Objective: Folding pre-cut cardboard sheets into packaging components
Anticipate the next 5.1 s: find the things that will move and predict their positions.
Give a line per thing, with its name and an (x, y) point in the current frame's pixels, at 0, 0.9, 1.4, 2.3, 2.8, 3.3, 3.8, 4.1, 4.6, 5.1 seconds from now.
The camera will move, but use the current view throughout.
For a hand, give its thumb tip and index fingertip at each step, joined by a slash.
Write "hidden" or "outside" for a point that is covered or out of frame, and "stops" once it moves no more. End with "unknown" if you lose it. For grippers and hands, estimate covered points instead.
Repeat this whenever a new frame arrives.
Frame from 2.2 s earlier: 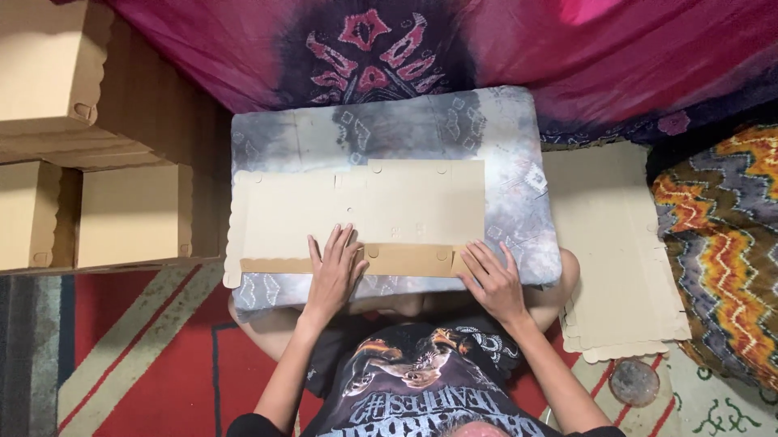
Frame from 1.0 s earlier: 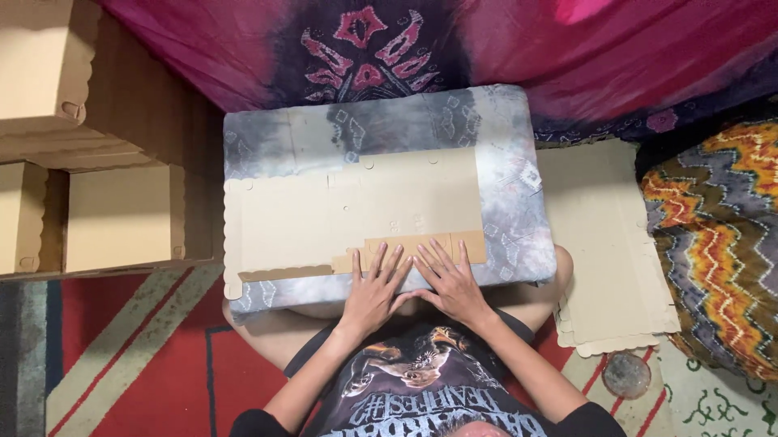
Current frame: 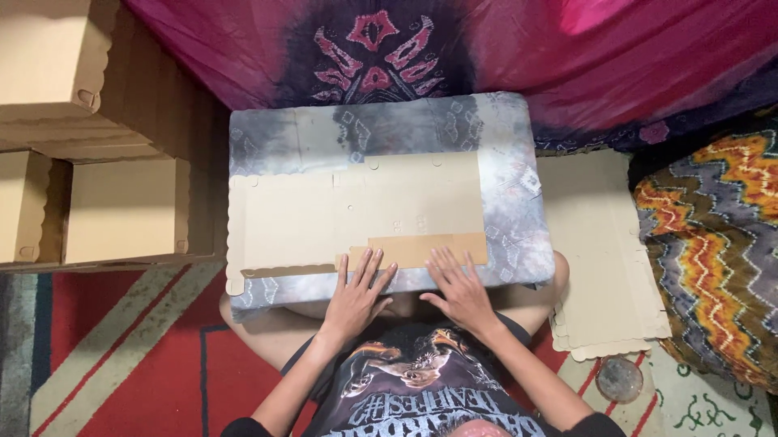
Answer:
flat die-cut cardboard box sheet: (357, 215) (367, 218) (347, 218) (366, 217) (374, 217) (377, 217) (378, 216) (384, 215) stops
left hand: (392, 302)/(398, 266) (336, 301)/(328, 266) (292, 293)/(276, 264) (261, 281)/(239, 276) (262, 274)/(235, 266) (270, 283)/(250, 270) (297, 292)/(269, 265) (303, 291)/(273, 249) (283, 240)/(285, 216) (309, 260)/(284, 229)
right hand: (417, 297)/(423, 263) (369, 304)/(367, 273) (318, 303)/(309, 267) (318, 304)/(310, 267) (310, 298)/(306, 267) (329, 298)/(321, 293) (355, 292)/(351, 256) (375, 300)/(369, 265) (385, 292)/(380, 266) (421, 274)/(423, 246)

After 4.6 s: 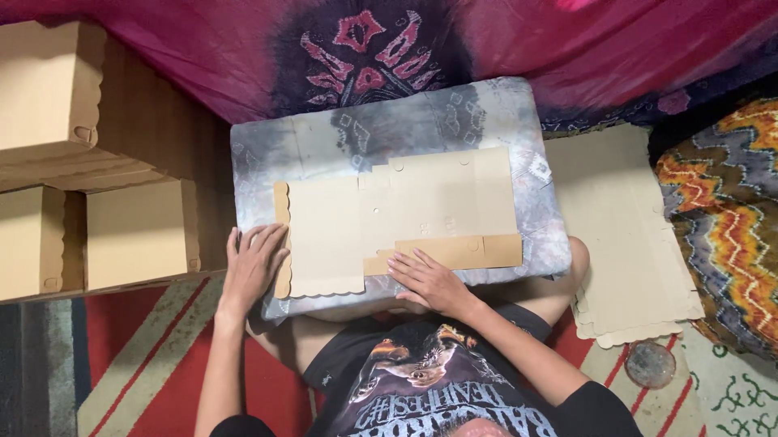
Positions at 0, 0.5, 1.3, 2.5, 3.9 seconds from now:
flat die-cut cardboard box sheet: (395, 218) (393, 220) (390, 217) (381, 211) (376, 214)
left hand: (289, 252)/(288, 228) (315, 271)/(289, 241) (316, 276)/(299, 263) (378, 303)/(363, 261) (381, 313)/(365, 268)
right hand: (394, 298)/(387, 272) (430, 277)/(430, 248) (462, 262)/(456, 247) (397, 284)/(389, 262) (424, 292)/(426, 256)

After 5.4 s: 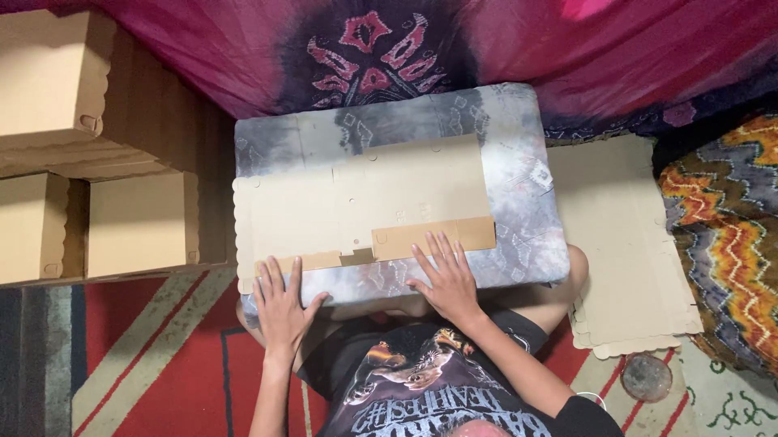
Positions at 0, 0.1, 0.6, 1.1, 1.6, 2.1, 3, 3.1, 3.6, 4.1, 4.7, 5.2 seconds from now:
flat die-cut cardboard box sheet: (362, 210) (363, 210) (363, 211) (360, 214) (357, 227) (357, 226) (360, 231) (359, 231) (356, 239) stops
left hand: (330, 295)/(298, 258) (329, 289)/(294, 256) (367, 269)/(353, 241) (364, 257)/(351, 260) (366, 270)/(356, 244) (391, 258)/(381, 229) (404, 206)/(390, 151) (400, 209)/(392, 159) (405, 226)/(401, 203) (413, 234)/(404, 198) (407, 239)/(402, 207) (407, 226)/(404, 201)
right hand: (405, 283)/(413, 247) (405, 282)/(415, 247) (458, 262)/(461, 243) (456, 262)/(467, 231) (463, 260)/(450, 244) (442, 248)/(445, 219) (417, 205)/(418, 160) (420, 204)/(420, 169) (411, 223)/(416, 205) (416, 233)/(411, 201) (417, 238)/(405, 211) (409, 235)/(404, 206)

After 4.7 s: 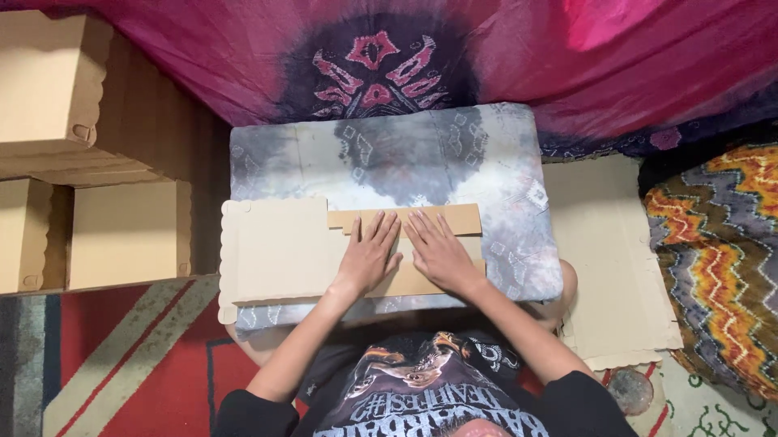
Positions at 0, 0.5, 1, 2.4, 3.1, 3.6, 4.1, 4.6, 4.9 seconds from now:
left hand: (404, 255)/(400, 222) (404, 241)/(402, 216) (403, 242)/(401, 213) (397, 241)/(392, 211) (386, 241)/(365, 213) (386, 242)/(380, 214) (387, 242)/(373, 211) (386, 242)/(379, 214) (387, 242)/(386, 212)
right hand: (414, 253)/(402, 226) (407, 250)/(402, 221) (405, 254)/(402, 217) (401, 237)/(399, 213) (420, 244)/(438, 210) (410, 235)/(427, 209) (390, 245)/(395, 215) (403, 244)/(416, 216) (387, 240)/(395, 217)

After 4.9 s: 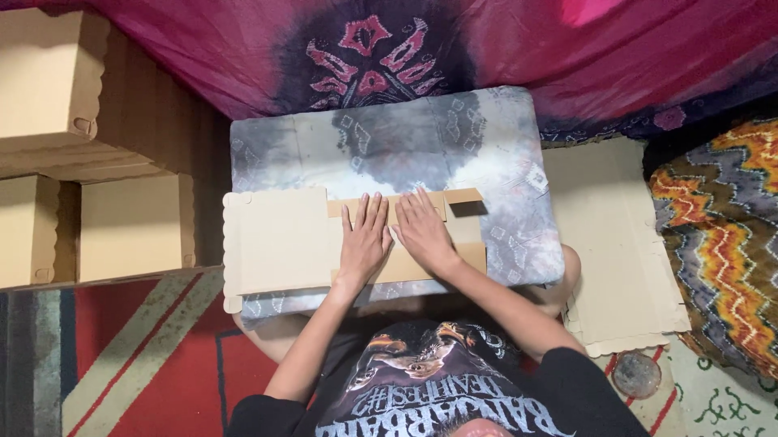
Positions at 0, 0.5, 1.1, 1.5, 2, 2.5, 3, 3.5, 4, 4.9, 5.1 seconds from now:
left hand: (388, 229)/(387, 199) (391, 232)/(392, 198) (396, 227)/(391, 196) (395, 223)/(380, 197) (394, 227)/(370, 198) (391, 227)/(388, 198) (397, 230)/(385, 197) (397, 230)/(393, 198) (394, 231)/(377, 199) (387, 227)/(353, 193) (388, 230)/(365, 207)
right hand: (388, 227)/(396, 204) (409, 247)/(399, 203) (396, 251)/(403, 199) (412, 242)/(428, 194) (407, 233)/(440, 193) (394, 226)/(389, 199) (406, 229)/(412, 197) (398, 228)/(399, 199) (410, 230)/(419, 197) (427, 217)/(443, 188) (426, 212)/(432, 209)

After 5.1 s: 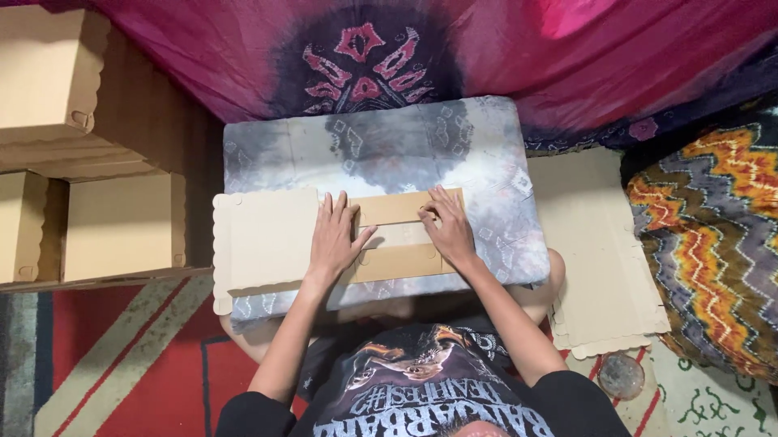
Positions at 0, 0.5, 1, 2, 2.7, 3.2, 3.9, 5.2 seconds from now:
left hand: (379, 230)/(356, 208) (384, 229)/(376, 201) (384, 239)/(377, 203) (385, 255)/(378, 207) (381, 246)/(367, 205) (383, 235)/(370, 200) (383, 234)/(372, 200) (355, 236)/(331, 204)
right hand: (416, 212)/(421, 211) (380, 231)/(390, 200) (380, 249)/(383, 204) (391, 256)/(379, 210) (402, 253)/(417, 201) (398, 243)/(413, 194) (383, 248)/(383, 198) (413, 255)/(439, 199)

